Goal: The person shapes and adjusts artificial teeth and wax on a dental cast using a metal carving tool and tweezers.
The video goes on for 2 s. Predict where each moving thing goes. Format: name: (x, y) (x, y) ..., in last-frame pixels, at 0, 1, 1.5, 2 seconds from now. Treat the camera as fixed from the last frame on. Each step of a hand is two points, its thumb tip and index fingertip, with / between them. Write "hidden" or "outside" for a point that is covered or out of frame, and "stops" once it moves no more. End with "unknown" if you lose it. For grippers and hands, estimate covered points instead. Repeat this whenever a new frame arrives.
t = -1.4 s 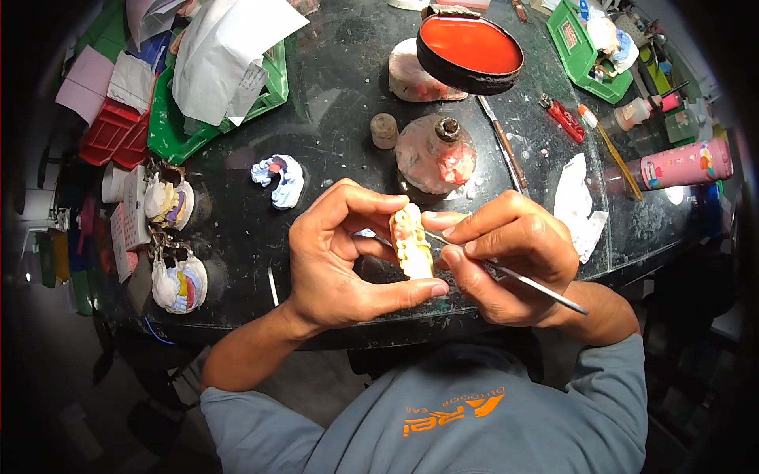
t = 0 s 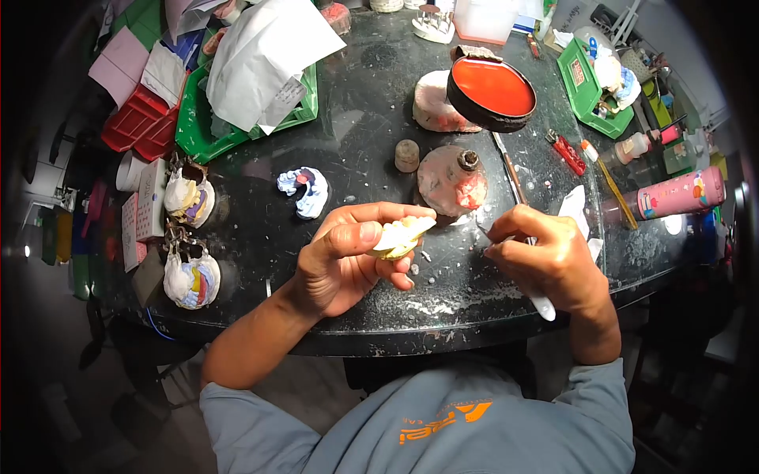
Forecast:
flat metal carving tool: (522, 280) (474, 270) stops
wooden-handled wax knife: (510, 173) (510, 173) (512, 176) (533, 192)
left hand: (366, 226)/(425, 214) (419, 268)/(417, 200) (437, 278)/(422, 201) (395, 247)/(423, 201)
right hand: (499, 259)/(508, 255) (508, 249)/(505, 244) (524, 208)/(538, 205) (542, 197)/(533, 197)

